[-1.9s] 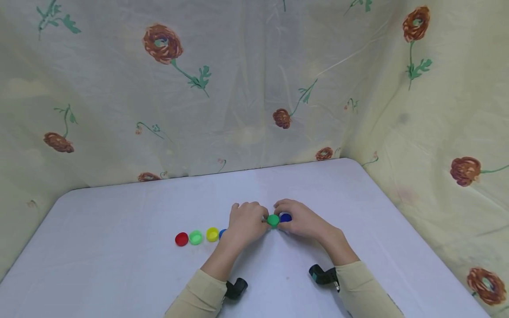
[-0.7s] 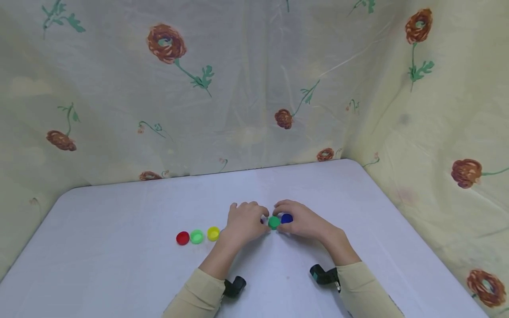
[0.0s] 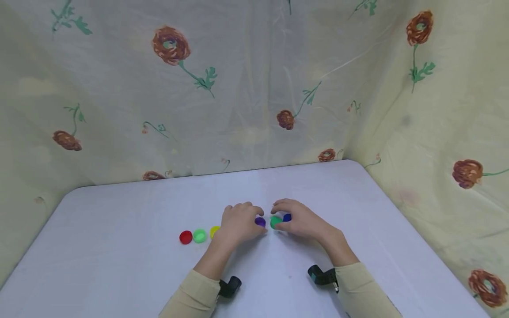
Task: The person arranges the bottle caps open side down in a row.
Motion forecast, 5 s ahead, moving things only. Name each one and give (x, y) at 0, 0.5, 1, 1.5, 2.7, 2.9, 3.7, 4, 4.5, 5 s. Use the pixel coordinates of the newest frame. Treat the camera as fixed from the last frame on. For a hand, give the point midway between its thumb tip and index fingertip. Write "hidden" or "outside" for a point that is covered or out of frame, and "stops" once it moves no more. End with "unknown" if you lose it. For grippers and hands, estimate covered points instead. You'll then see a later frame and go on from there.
right hand: (278, 216) (271, 216) (269, 220) (267, 220) (268, 214) stops

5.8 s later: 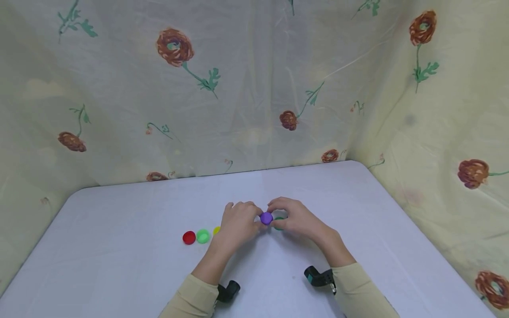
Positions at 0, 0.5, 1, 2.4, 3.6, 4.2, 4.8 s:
left hand: (269, 216) (270, 216) (269, 216) (267, 221) (259, 219) (253, 223) (251, 227)
right hand: (273, 215) (274, 214) (274, 215) (274, 220) (265, 218) (261, 224) (258, 227)

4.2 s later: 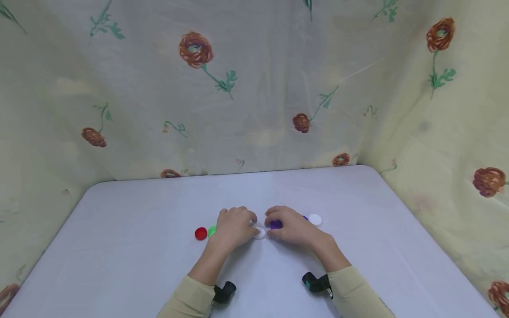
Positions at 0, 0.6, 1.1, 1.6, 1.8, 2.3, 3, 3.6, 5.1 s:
white bottle cap: (259, 232) (258, 233) (258, 232) (258, 231) (259, 230) (259, 227) (257, 222) stops

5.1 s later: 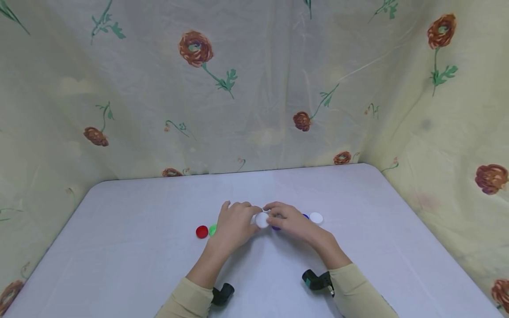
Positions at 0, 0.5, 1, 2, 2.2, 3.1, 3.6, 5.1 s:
left hand: (267, 215) (265, 217) (265, 218) (264, 219) (265, 220) (264, 221) (264, 219) (248, 227)
right hand: (273, 219) (270, 216) (270, 216) (270, 218) (271, 219) (271, 220) (269, 220) (259, 226)

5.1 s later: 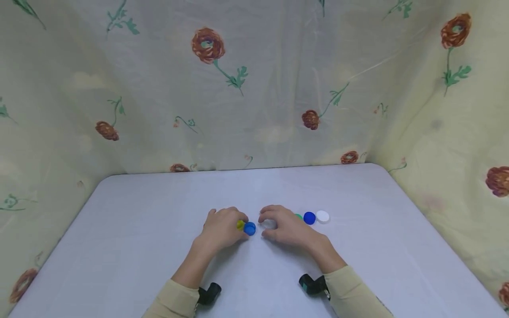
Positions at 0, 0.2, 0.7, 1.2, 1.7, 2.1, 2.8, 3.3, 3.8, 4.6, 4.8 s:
light blue bottle cap: (250, 228) (250, 228) (250, 227) (251, 227) (252, 226) (252, 225) (252, 223) (252, 216) stops
right hand: (266, 223) (264, 225) (260, 224) (258, 224) (258, 221) (259, 222) (260, 219) (261, 215) stops

